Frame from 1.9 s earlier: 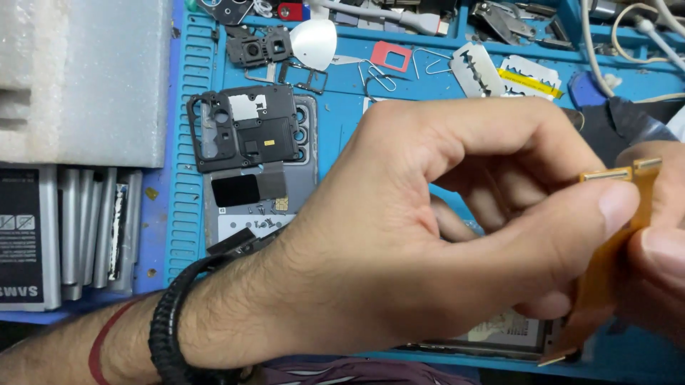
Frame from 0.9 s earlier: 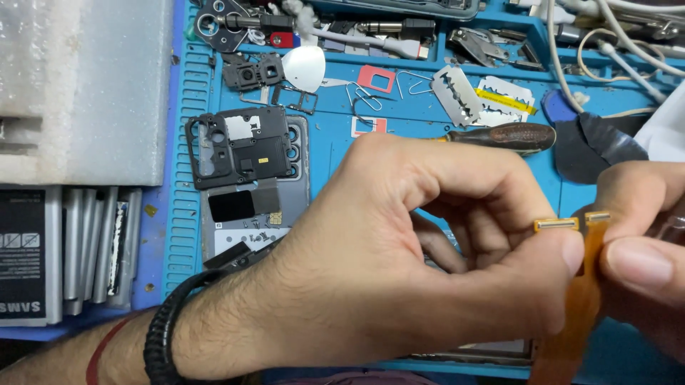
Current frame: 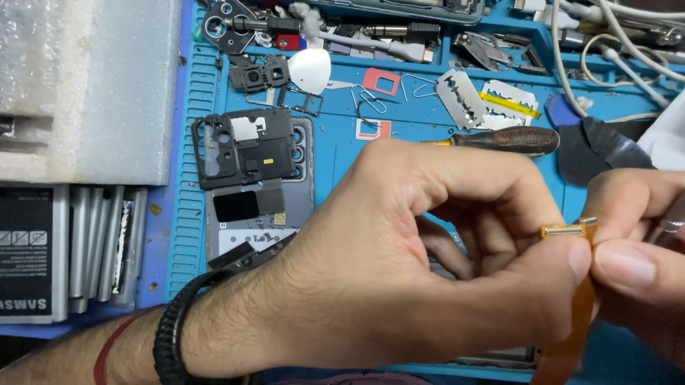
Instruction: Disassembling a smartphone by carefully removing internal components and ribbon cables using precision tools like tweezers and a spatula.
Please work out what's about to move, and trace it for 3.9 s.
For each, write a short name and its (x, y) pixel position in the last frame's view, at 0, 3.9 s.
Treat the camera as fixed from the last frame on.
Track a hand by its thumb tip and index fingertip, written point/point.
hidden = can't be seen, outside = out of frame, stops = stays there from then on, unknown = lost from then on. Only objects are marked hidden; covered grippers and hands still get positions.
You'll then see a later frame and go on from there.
orange ribbon flex cable: (578, 315) (537, 226)
right hand: (605, 255)/(598, 256) (527, 200)/(510, 187)

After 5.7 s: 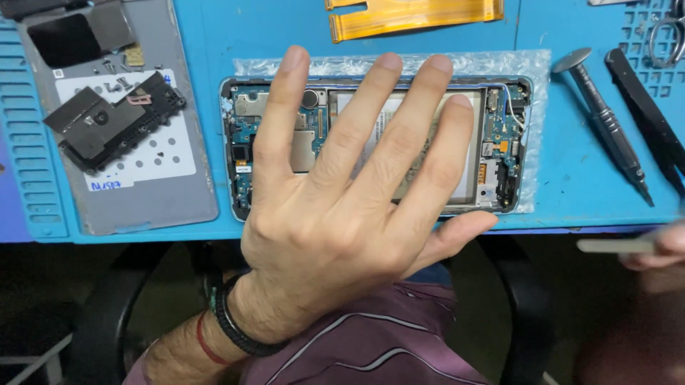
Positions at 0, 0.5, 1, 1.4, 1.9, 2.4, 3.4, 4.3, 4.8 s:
metal spatula: hidden hidden (661, 146) (652, 150) hidden (505, 196) (483, 208) (473, 204) (479, 166)
left hand: (506, 219)/(458, 105) (474, 187)/(481, 178) (511, 172)/(509, 157) (509, 182)/(505, 160) (495, 223)/(467, 162) (468, 184)/(465, 170) (471, 218)/(464, 163) (471, 224)/(460, 164) (448, 181)/(452, 165)

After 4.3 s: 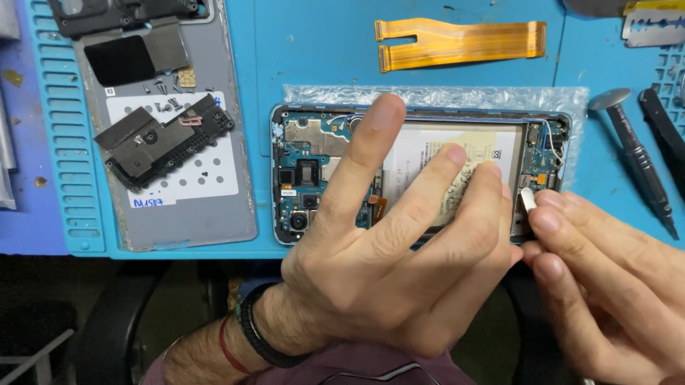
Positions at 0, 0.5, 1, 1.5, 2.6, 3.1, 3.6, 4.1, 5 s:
metal spatula: (562, 251) (578, 214) (545, 215) (517, 227) hidden outside stops
black curved tweezers: (666, 139) (666, 139) (666, 139) (666, 139) (666, 139) outside hidden (641, 215) (592, 225)
left hand: (520, 254)/(496, 189) (492, 209)/(487, 189) (526, 252)/(488, 185) (521, 262)/(486, 201) (561, 242)/(545, 191) (538, 209)/(526, 202) (523, 200)/(508, 206) (514, 202)/(503, 199) (495, 206)/(494, 199)
right hand: (539, 264)/(542, 262) (616, 236)/(615, 215) (586, 261)/(571, 194) (546, 256)/(541, 249) unknown

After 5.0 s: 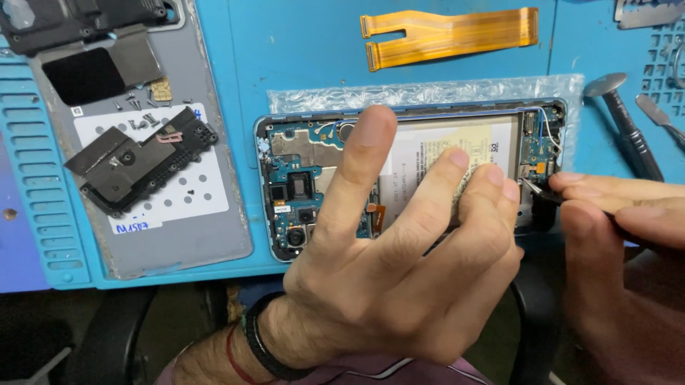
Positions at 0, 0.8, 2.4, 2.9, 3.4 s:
black curved tweezers: hidden hidden (590, 169) (560, 170) (545, 191)
left hand: (505, 202)/(501, 193) (511, 203)/(505, 192) (514, 179)/(513, 176) unknown
right hand: (584, 205)/(626, 210) (570, 203)/(582, 222) (567, 225)/(585, 201) (577, 218)/(597, 225) (534, 278)/(569, 236)

